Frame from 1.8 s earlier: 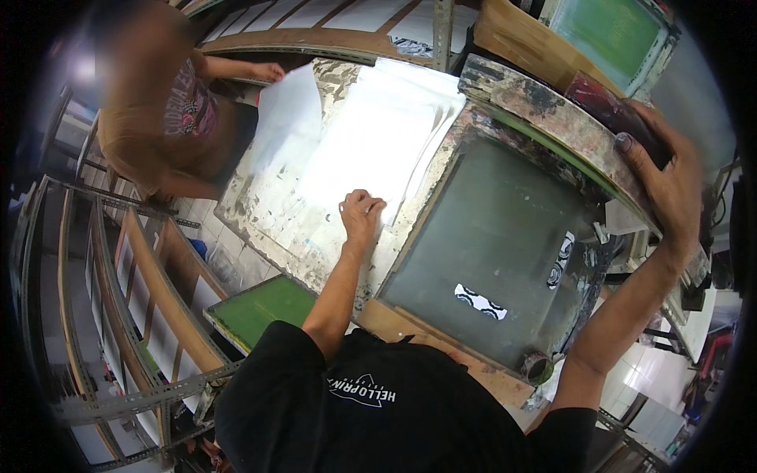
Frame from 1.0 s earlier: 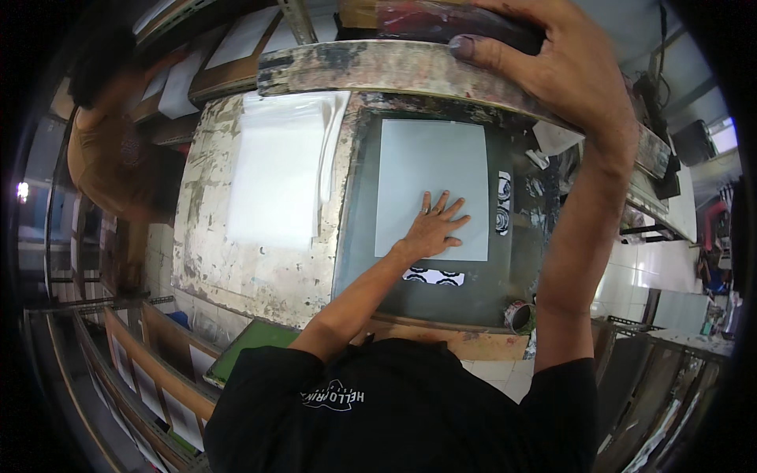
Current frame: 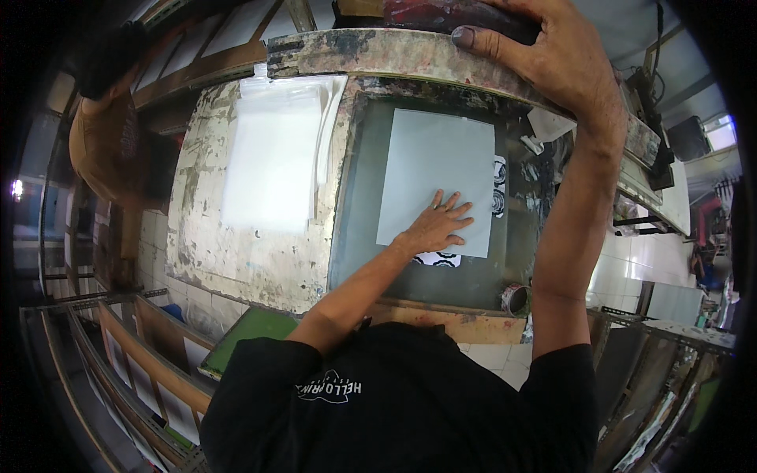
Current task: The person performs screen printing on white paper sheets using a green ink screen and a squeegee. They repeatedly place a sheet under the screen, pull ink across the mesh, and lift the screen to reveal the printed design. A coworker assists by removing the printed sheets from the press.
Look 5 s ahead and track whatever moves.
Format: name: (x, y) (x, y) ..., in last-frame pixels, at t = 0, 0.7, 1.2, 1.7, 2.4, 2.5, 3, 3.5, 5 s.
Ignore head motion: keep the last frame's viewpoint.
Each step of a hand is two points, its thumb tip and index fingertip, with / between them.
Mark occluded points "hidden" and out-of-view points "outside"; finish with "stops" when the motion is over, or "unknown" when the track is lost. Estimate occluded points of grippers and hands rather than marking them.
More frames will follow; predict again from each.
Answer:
wooden printing screen with green mesh: (461, 65) (436, 157) (434, 177) (426, 183) (429, 176) (430, 176) (447, 130) (459, 38) (428, 55)
dark red squeegee: (455, 15) (443, 163) (434, 240) (452, 121) (453, 139) (452, 170) (464, 122) outside outside
translucent white sheet: (438, 181) (420, 230) (420, 230) (420, 230) (420, 230) (420, 230) (420, 230) (444, 183) (184, 161)
left hand: (461, 245)/(471, 222) (369, 249)/(314, 179) (370, 276)/(343, 243) (369, 284)/(344, 249) (368, 280)/(342, 247) (368, 278)/(340, 245) (327, 181)/(294, 159) (407, 143)/(400, 137) (300, 196)/(296, 196)
right hand: (461, 40)/(473, 10) (464, 180)/(461, 133) (430, 254)/(421, 219) (450, 136)/(443, 104) (452, 145)/(438, 125) (451, 176)/(436, 155) (471, 160)/(478, 94) (470, 5)/outside (491, 8)/outside

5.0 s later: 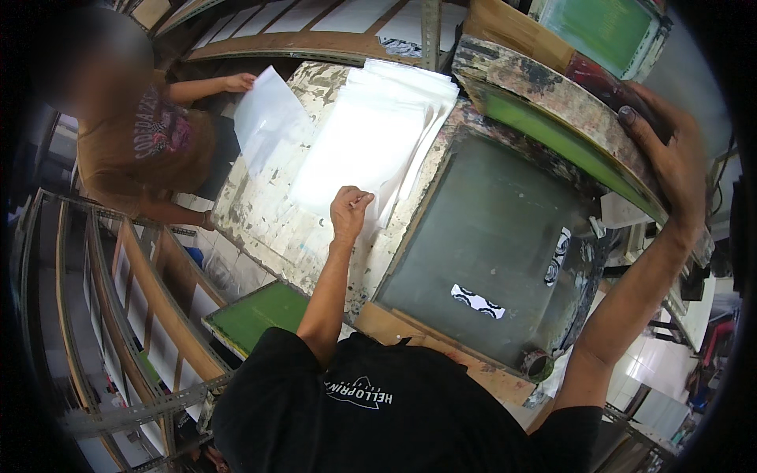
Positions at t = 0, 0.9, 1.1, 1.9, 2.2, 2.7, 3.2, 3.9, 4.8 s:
wooden printing screen with green mesh: (558, 128) (596, 138) (593, 138) (579, 157) (527, 220) (507, 227) (499, 225) (504, 226) (579, 129)
dark red squeegee: (615, 92) (611, 98) (609, 97) (606, 119) (521, 264) (492, 278) (541, 169) (526, 229) (616, 105)
translucent white sheet: (358, 160) (506, 231) (505, 233) (511, 234) hidden hidden hidden hidden (510, 231)
left hand: (375, 201)/(372, 199) (502, 288)/(521, 265) (500, 290)/(520, 268) (513, 284)/(524, 245) (441, 277)/(403, 209) (413, 300)/(401, 262) (410, 305)/(401, 266) (417, 304)/(400, 262) (483, 174)/(476, 156)
right hand: (625, 112)/(628, 87) (610, 117)/(620, 104) (611, 109)/(617, 99) (605, 149)/(618, 113) (531, 276)/(539, 242) (480, 288)/(487, 254) (531, 181)/(537, 151) (523, 231)/(516, 209) (601, 126)/(623, 99)

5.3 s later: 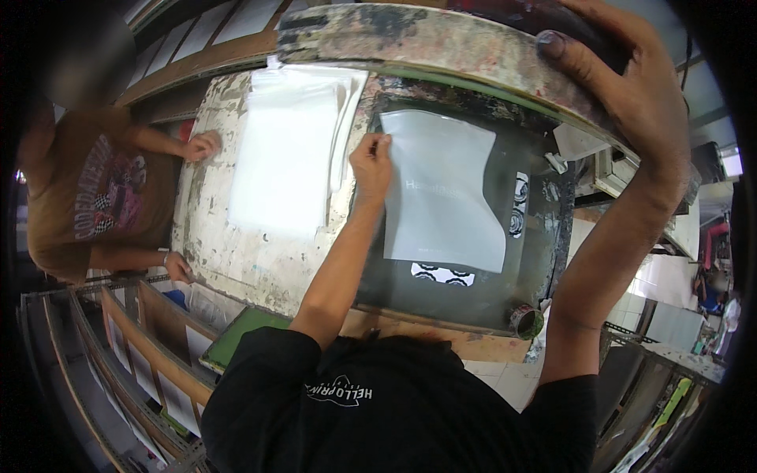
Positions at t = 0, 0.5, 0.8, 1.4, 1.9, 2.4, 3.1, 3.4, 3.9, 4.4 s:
wooden printing screen with green mesh: (479, 59) (468, 83) (473, 82) (472, 76) (498, 74) (521, 87) (472, 186) (455, 193) (452, 192) (450, 195)
dark red squeegee: (556, 18) (544, 23) (542, 24) (539, 22) (529, 23) (537, 39) (470, 232) (454, 265) (468, 171) (479, 98)
translucent white sheet: (440, 189) (263, 201) (123, 149) (123, 149) (123, 149) hidden hidden hidden hidden hidden
translucent white sheet: (282, 160) (282, 160) (283, 161) (284, 161) (435, 177) (457, 193) (444, 281) hidden hidden hidden
left hand: (385, 138)/(383, 139) (221, 212)/(222, 214) (223, 214)/(208, 218) (335, 202)/(332, 198) (457, 236)/(466, 209) (470, 258)/(484, 233) (371, 270)/(320, 198) (379, 290)/(351, 248) (378, 291)/(355, 255) (377, 294)/(355, 256)
right hand: (519, 46)/(538, 5) (560, 52)/(559, 13) (561, 55)/(563, 16) (554, 51)/(557, 14) (535, 57)/(545, 24) (529, 59)/(547, 35) (491, 244)/(492, 203) (444, 270)/(438, 241) (463, 186)/(459, 151) (477, 109)/(469, 83)

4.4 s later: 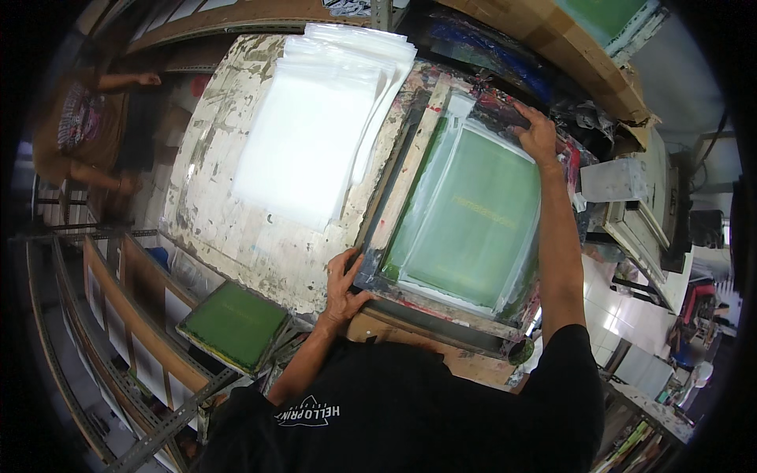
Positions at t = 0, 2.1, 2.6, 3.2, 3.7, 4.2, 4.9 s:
wooden printing screen with green mesh: (471, 210) hidden (561, 106) (570, 105) (570, 110) (568, 105) (594, 118)
dark red squeegee: (518, 118) hidden (629, 52) (632, 58) (629, 60) (623, 50) (630, 56)
translucent white sheet: hidden (464, 203) (293, 166) (184, 132) (184, 132) (184, 132) hidden
translucent white sheet: (302, 148) (302, 148) (301, 143) (301, 137) (304, 132) (305, 130) (389, 192)
left hand: (378, 296)/(363, 254) (409, 131)/(406, 132) (216, 178)/(214, 178) (327, 186)/(322, 182) (319, 176)/(318, 175) (309, 173)/(308, 169) (416, 235)/(420, 205)

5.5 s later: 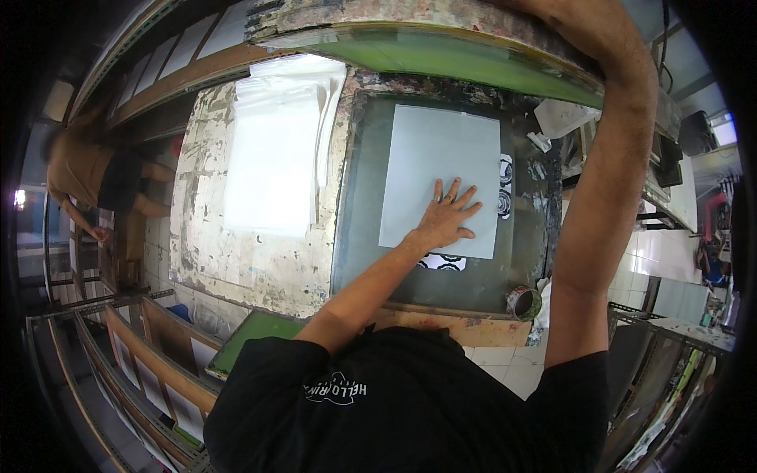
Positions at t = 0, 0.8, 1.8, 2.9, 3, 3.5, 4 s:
wooden printing screen with green mesh: (461, 47) (444, 135) (435, 186) (441, 156) (445, 153) (448, 155) (469, 174)
dark red squeegee: (470, 14) (465, 88) (454, 126) (449, 77) stops
translucent white sheet: (441, 180) (419, 251) (419, 251) (419, 251) (419, 251) (437, 236) (326, 241)
left hand: (471, 238)/(479, 205) (407, 229)/(345, 154) (374, 288)/(347, 255) (344, 210)/(314, 186) (373, 210)/(349, 197) (390, 224)/(385, 224) (255, 213)/(255, 212)
right hand: outside (486, 118)/(488, 59) (454, 142)/(446, 107) (525, 233)/(502, 171) (538, 220)/(519, 155) (520, 230)/(504, 171) (480, 262)/(469, 223)

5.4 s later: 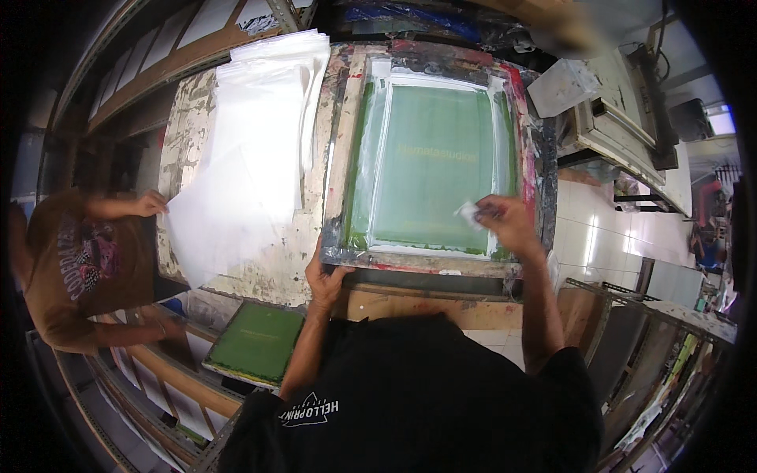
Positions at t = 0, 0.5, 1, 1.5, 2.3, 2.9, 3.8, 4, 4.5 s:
small white wiping wad: (468, 213) (416, 219) (399, 228) (465, 150) (489, 116) (408, 98) hidden hidden hidden
left hand: (353, 264)/(326, 231) (361, 261)/(334, 231) (362, 263)/(333, 231) (363, 264)/(334, 234) (363, 266)/(331, 238) (360, 268)/(332, 241) (343, 255)/(309, 216) (344, 256)/(309, 216) (342, 260)/(309, 223)
right hand: (477, 219)/(474, 209) (427, 227)/(424, 223) (410, 228)/(410, 225) (466, 159)/(465, 153) (485, 126)/(484, 121) (418, 108)/(415, 103) (497, 234)/(483, 217) (453, 219)/(435, 204) (472, 220)/(457, 205)

